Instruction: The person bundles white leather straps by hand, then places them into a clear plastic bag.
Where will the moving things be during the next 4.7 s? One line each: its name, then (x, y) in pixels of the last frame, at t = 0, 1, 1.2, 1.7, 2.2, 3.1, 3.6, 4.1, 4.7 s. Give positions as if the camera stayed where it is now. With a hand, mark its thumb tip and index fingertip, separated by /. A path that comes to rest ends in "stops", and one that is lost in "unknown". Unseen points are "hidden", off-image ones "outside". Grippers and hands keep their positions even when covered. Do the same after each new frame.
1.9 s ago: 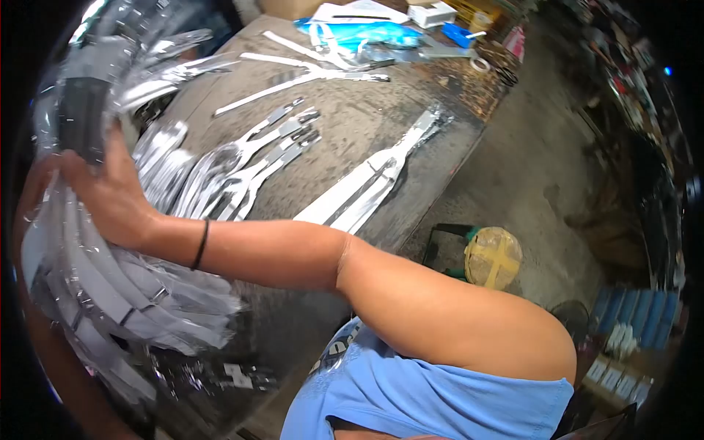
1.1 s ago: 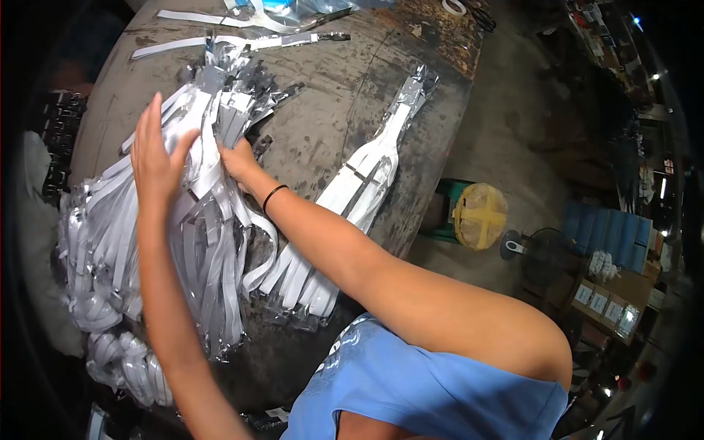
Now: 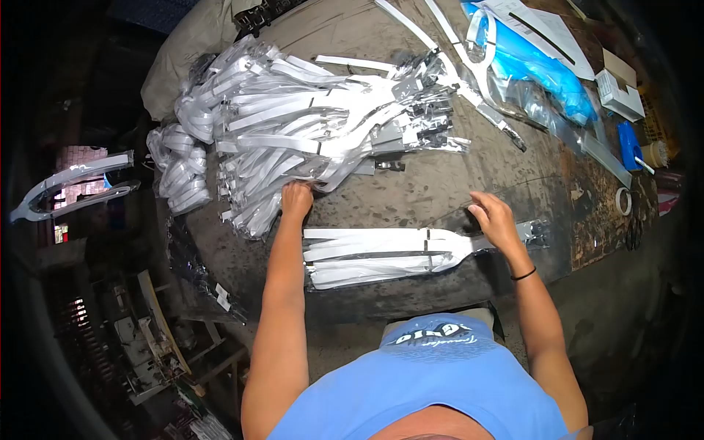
white Y-shaped strap in clear sleeve: (336, 148) (350, 155) (353, 158) (377, 201) (399, 197) (438, 248) (458, 227) (446, 216) (418, 239)
left hand: (307, 191)/(308, 190) (356, 147)/(363, 145) (349, 162)/(355, 153) (402, 238)/(385, 207) (414, 273)/(406, 259) (382, 351)/(440, 312) (372, 335)/(402, 303) (363, 350)/(365, 326) (339, 275)/(330, 259)
right hand: (472, 206)/(472, 194) (389, 131)/(376, 119) (406, 154)/(388, 123) (435, 244)/(428, 223) (449, 249)/(451, 215) (495, 268)/(493, 237) (614, 304)/(587, 259) (672, 191)/(666, 158) (493, 238)/(492, 228)

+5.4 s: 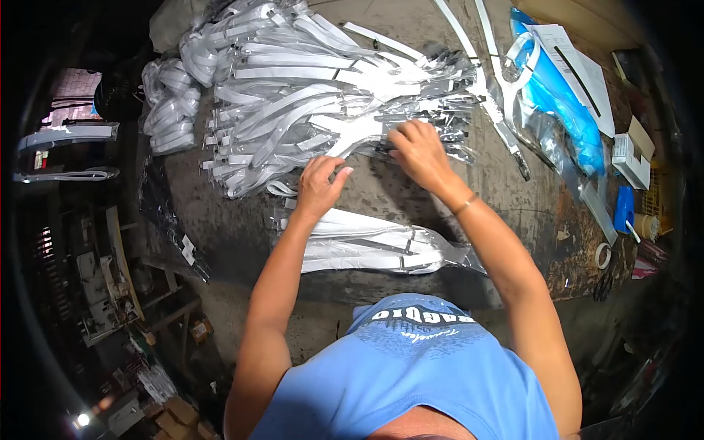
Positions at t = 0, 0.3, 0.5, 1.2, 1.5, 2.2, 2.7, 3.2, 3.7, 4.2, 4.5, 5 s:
white Y-shaped strap in clear sleeve: (347, 132) (340, 133) (339, 144) (522, 259) outside (401, 250) hidden hidden hidden hidden hidden hidden
white Y-shaped strap in clear sleeve: hidden hidden hidden hidden (345, 136) (345, 136) (355, 134) (324, 148) outside outside (418, 400) (397, 248)
left hand: (348, 172)/(341, 164) (328, 179)/(322, 172) (334, 199)/(320, 174) (261, 344)/(507, 288) outside (326, 272)/(327, 251) (334, 247)/(330, 227) (332, 193)/(301, 132) (312, 426)/(478, 427) outside (360, 371)/(386, 369) (321, 255)/(326, 231)
right hand: (399, 150)/(395, 136) (372, 134)/(369, 123) (371, 152)/(368, 146) unknown

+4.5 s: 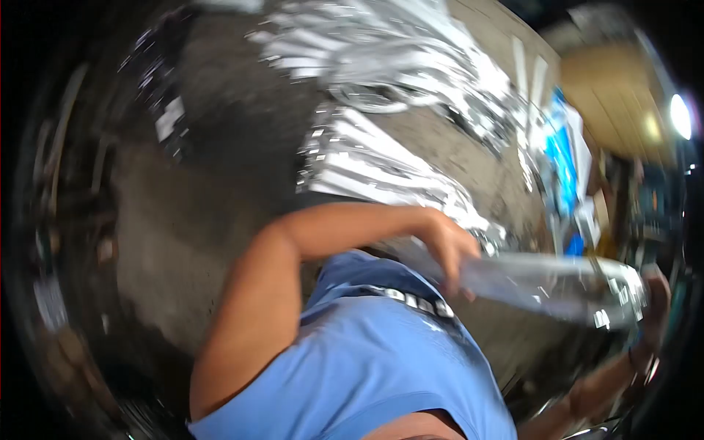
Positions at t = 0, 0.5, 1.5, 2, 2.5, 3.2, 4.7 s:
white Y-shaped strap in clear sleeve: (550, 286) (430, 200) hidden hidden hidden hidden hidden
clear plastic bag: hidden hidden hidden hidden (562, 202) (591, 213) (522, 171)
left hand: (449, 291)/(469, 291) (366, 176)/(372, 157) (562, 248)/(562, 244) (572, 191)/(569, 188) (596, 209)/(592, 209) (650, 212)/(646, 208) (511, 144)/(505, 132)
right hand: (640, 294)/(647, 269) (484, 232)/(493, 218) (568, 202)/(566, 201) (579, 198)/(579, 195) (553, 187)/(552, 183) (618, 218)/(609, 209) (582, 246)/(606, 242)

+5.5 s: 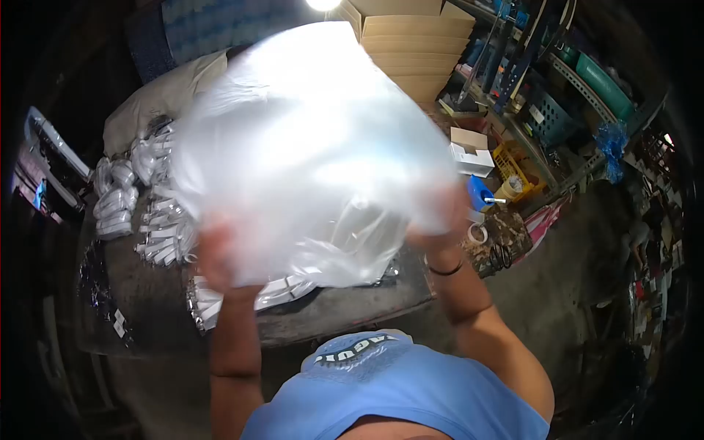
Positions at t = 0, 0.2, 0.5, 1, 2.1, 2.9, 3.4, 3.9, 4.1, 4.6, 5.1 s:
bundle of wrapped white straps: (280, 291) (280, 291) (280, 291) (280, 291) (273, 276) (263, 278) (256, 283) (253, 280) (248, 277) (233, 273) (198, 268)
clear plastic bag: (319, 159) (360, 139) (392, 138) (399, 153) stops
left hand: (247, 196)/(246, 179) (345, 174)/(343, 156) (315, 232)/(313, 227) (312, 289)/(312, 289) (293, 275)/(285, 267) (289, 282)/(286, 273) (286, 290)/(280, 280) (274, 271)/(276, 259) (271, 276)/(270, 261) (248, 263)/(244, 251) (213, 263)/(199, 240)
right hand: (399, 173)/(385, 155) (427, 155)/(411, 143) (437, 128)/(430, 121) (354, 222)/(344, 210) (304, 265)/(301, 262) (296, 251)/(297, 250) (287, 252)/(288, 251) (290, 265)/(289, 256) (275, 258)/(270, 246) (253, 261)/(240, 245) (221, 261)/(199, 249)

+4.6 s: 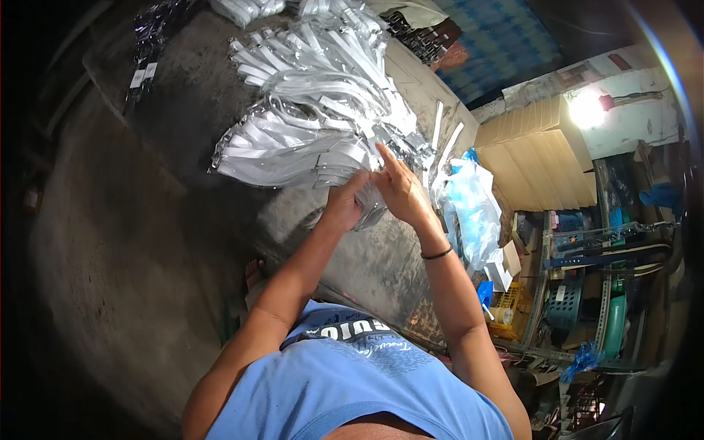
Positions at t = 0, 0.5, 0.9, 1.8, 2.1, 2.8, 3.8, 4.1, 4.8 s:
bundle of wrapped white straps: (336, 163) (330, 126) (370, 92) (522, 174) (517, 166) (512, 124) (510, 139) (506, 133) (492, 153)
left hand: (364, 174)/(364, 160) (359, 143)/(358, 110) (407, 100)/(413, 78) (558, 149)/(557, 169) (543, 127)/(546, 144) (536, 109)/(540, 133) (520, 94)/(539, 130) (527, 120)/(531, 131) (514, 115)/(504, 81)
right hand: (376, 178)/(377, 155) (373, 151)/(370, 120) (421, 111)/(421, 86) (527, 207)/(546, 172) (522, 197)/(549, 179) (522, 160)/(533, 156) (514, 164)/(538, 147) (508, 153)/(547, 131) (531, 141)/(552, 122)

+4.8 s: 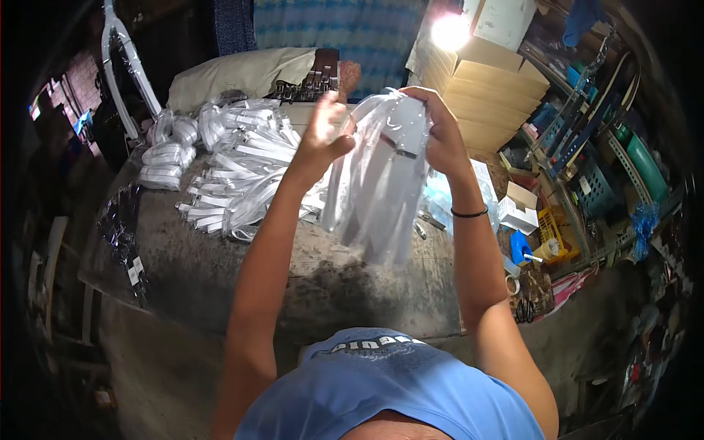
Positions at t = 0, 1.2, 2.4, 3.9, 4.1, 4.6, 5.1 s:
bundle of wrapped white straps: (380, 170) (389, 184) (344, 156) (378, 185) (371, 190) (363, 191) (364, 195)
left hand: (352, 139)/(343, 102) (389, 201)/(400, 176) (352, 199)/(355, 159) (394, 193)/(392, 184) (392, 198)/(389, 184) (377, 193)/(374, 177) (384, 193)/(376, 179)
right hand: (405, 126)/(405, 93) (393, 99)/(383, 74) (319, 86)/(299, 56) (402, 175)/(386, 171) (397, 177)/(383, 169) (408, 171)/(392, 148) (366, 215)/(381, 176)

